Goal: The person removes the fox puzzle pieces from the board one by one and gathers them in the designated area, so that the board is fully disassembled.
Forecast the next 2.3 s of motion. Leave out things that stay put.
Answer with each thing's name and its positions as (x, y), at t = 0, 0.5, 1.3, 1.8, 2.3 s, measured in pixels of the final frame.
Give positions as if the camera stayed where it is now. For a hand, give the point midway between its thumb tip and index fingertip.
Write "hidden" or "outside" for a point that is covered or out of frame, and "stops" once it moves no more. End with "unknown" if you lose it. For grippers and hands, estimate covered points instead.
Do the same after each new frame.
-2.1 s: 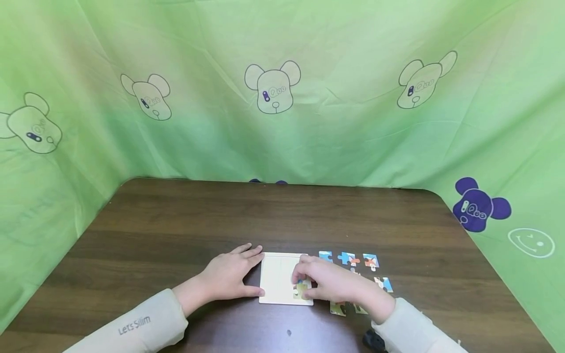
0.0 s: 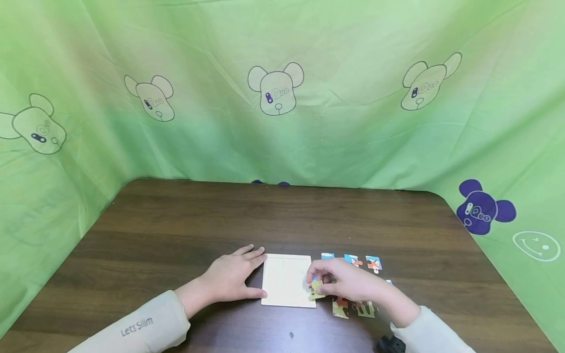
yellow-green corner puzzle piece: (317, 288) (334, 284) (374, 287) (391, 298) hidden
right hand: (329, 289) (345, 284) (385, 284) (401, 292) unknown

